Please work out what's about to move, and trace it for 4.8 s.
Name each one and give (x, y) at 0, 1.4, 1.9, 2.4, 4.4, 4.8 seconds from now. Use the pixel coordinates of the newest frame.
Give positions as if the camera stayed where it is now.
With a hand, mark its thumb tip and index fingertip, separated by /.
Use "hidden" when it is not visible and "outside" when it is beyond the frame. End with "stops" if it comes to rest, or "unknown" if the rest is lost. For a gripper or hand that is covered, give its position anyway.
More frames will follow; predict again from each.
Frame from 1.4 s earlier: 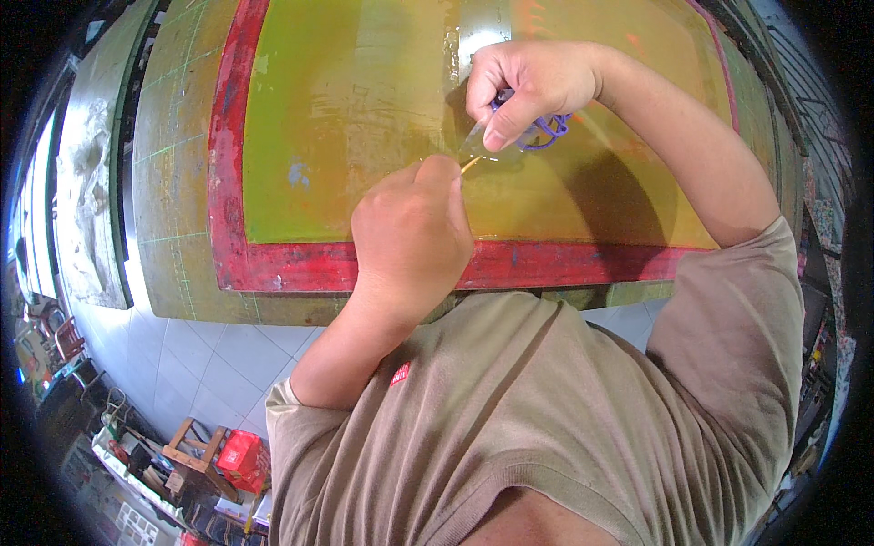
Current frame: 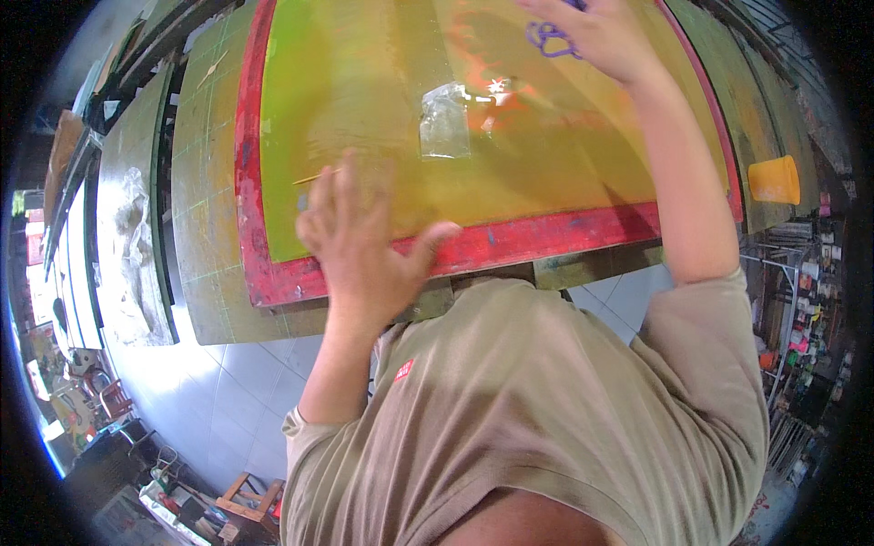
purple bundle of fabric strips: (556, 35) (524, 156) (522, 157) (496, 183) (474, 197) (470, 187)
clear plastic film strip: (445, 120) (445, 120) (461, 130) (454, 123) (439, 133) (430, 145)
left hand: (440, 226)/(389, 169) (426, 196)/(401, 146) (464, 163)/(446, 141) (459, 146)/(456, 145) (452, 139)/(449, 135) (417, 148)/(431, 151)
right hand: (532, 11)/(539, 13) (541, 167)/(532, 149) (533, 172)/(531, 152) (502, 194)/(492, 167) (496, 202)/(475, 175) (492, 196)/(469, 173)

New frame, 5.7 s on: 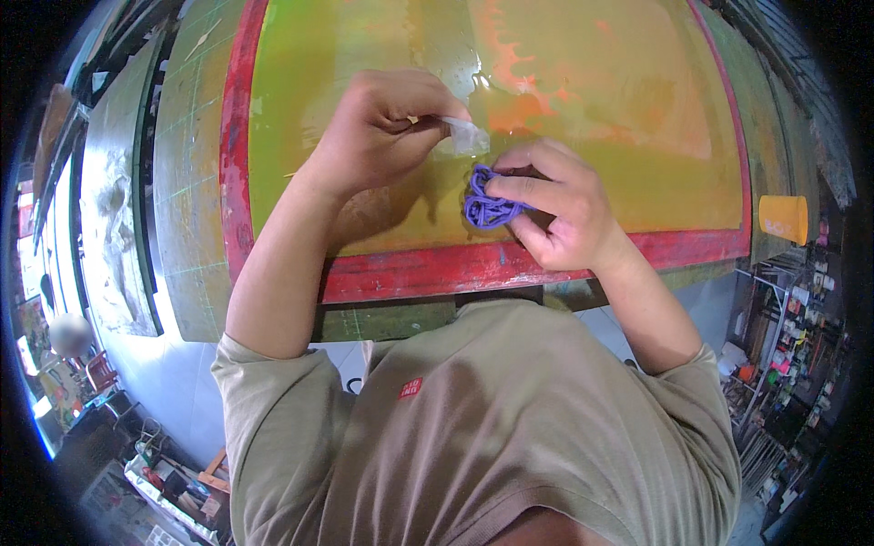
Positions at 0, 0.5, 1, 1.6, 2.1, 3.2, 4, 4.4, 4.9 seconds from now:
purple bundle of fabric strips: (489, 201) (489, 200) (490, 202) (564, 132) (504, 145) (460, 167) (467, 176) stops
clear plastic film strip: (467, 135) (470, 136) (467, 137) (470, 137) (465, 125) (486, 190) (474, 190) stops
left hand: (440, 125)/(459, 119) (444, 126)/(463, 120) (452, 132)/(464, 123) (449, 127)/(464, 126) (441, 118)/(460, 113) (456, 157)/(461, 139) (454, 189)/(449, 173) (451, 189)/(453, 176) (445, 192)/(459, 168)
right hand: (517, 210)/(496, 190) (517, 210)/(496, 190) (517, 211)/(496, 192) (567, 146)/(570, 108) (522, 166)/(500, 143) (477, 166)/(463, 150) (486, 190)/(476, 161) (488, 184)/(470, 159) (490, 183)/(470, 162)

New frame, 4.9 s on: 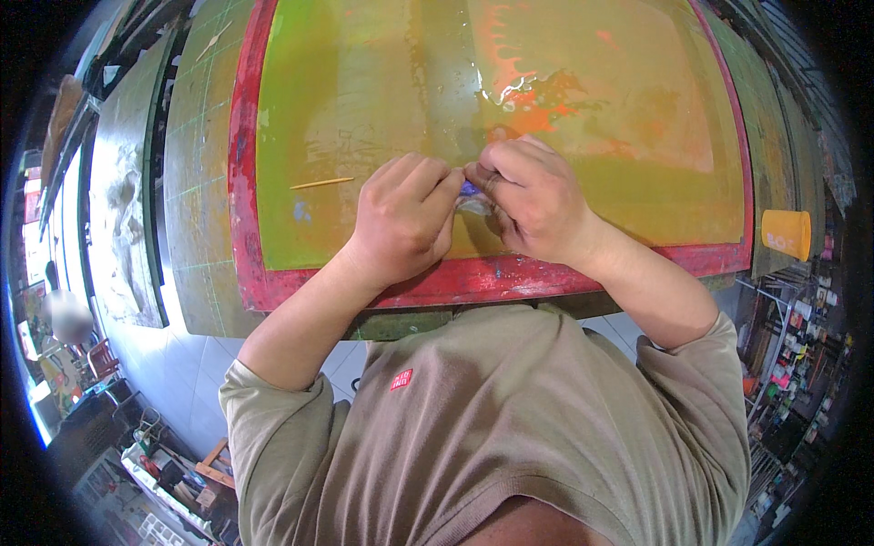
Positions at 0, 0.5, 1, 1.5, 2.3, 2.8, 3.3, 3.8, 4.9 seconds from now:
thin wooden stick: (322, 182) (322, 182) (322, 182) (336, 173) (408, 371) (410, 385) (383, 371) (215, 300) (218, 278)
left hand: (445, 201)/(458, 178) (451, 196)/(455, 170) (306, 230)/(283, 201) (327, 186)/(320, 166) (397, 375)/(383, 357) (401, 386)/(395, 372) (387, 369)/(378, 361) (223, 308)/(213, 299) (389, 236)/(310, 203)
right hand: (488, 193)/(470, 173) (487, 190)/(483, 175) (581, 197)/(594, 144) (626, 222)/(637, 190) (696, 300)/(711, 283) (688, 315)/(703, 297) (692, 304)/(705, 286) (670, 242)/(680, 225) (630, 191)/(634, 173)

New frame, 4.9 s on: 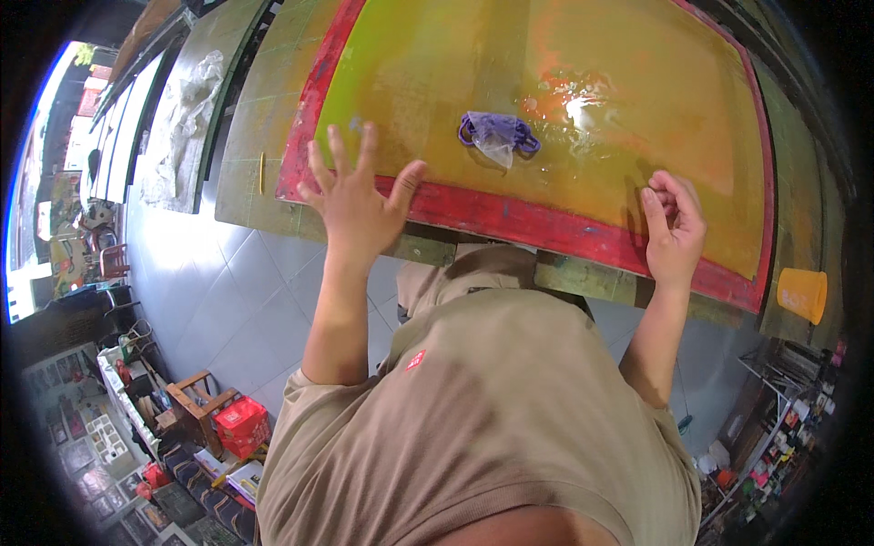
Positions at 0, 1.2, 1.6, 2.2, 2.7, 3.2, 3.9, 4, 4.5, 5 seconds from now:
purple bundle of fabric strips: (498, 132) (498, 132) (483, 133) (598, 129) stops
clear plastic film strip: (494, 142) (495, 85) (498, 74) (500, 88) (521, 96) (520, 90) (522, 78) (523, 77) (524, 74) (527, 70)
left hand: (422, 173)/(364, 129) (489, 62)/(489, 64) (493, 68)/(491, 69) (499, 59)/(498, 57) (460, 23)/(452, 17) (462, 39)/(436, 23) (458, 40)/(430, 24) (464, 40)/(436, 23) (456, 43)/(430, 26) unknown
right hand: (647, 191)/(653, 175) (643, 186)/(654, 169) (493, 150)/(488, 121) (533, 97)/(548, 51) (522, 107)/(524, 104) (504, 107)/(524, 106) (511, 101)/(525, 104) (512, 99)/(517, 101) (521, 92)/(505, 85) (522, 84)/(514, 84)

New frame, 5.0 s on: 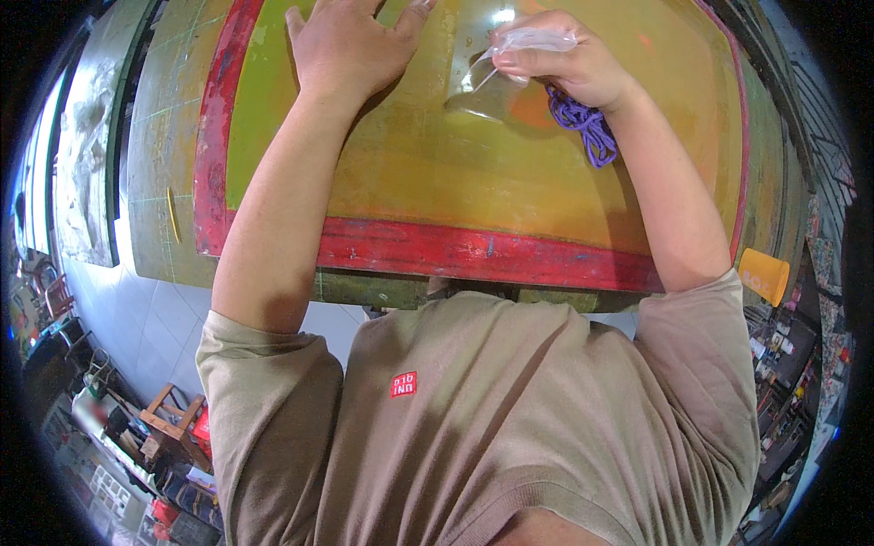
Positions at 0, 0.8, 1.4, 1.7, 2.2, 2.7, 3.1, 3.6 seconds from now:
clear plastic film strip: (511, 53) (512, 51) (506, 40) (499, 31) (503, 14) (503, 2) outside outside
right hand: (498, 67)/(487, 67) (527, 44)/(506, 43) (505, 51)/(540, 50) (505, 43)/(540, 35) (515, 19)/(541, 17) outside outside outside

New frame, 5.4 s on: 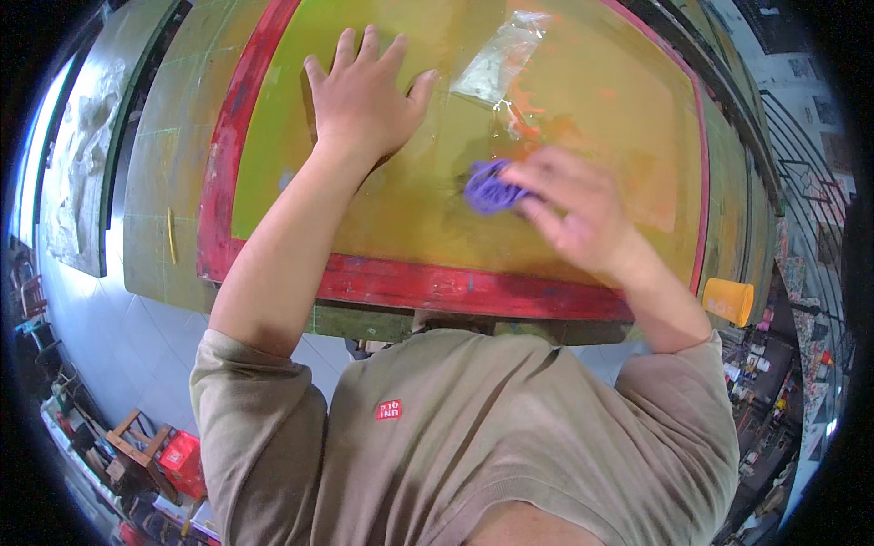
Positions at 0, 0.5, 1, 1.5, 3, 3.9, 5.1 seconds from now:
purple bundle of fabric strips: (496, 187) (449, 137) (450, 171) (491, 54) (511, 205) stops
right hand: (517, 210)/(503, 171) (474, 161)/(460, 146) (473, 166)/(467, 152) (499, 63)/(495, 49) (442, 84)/(473, 81) (445, 73)/(454, 81) (530, 185)/(533, 121)

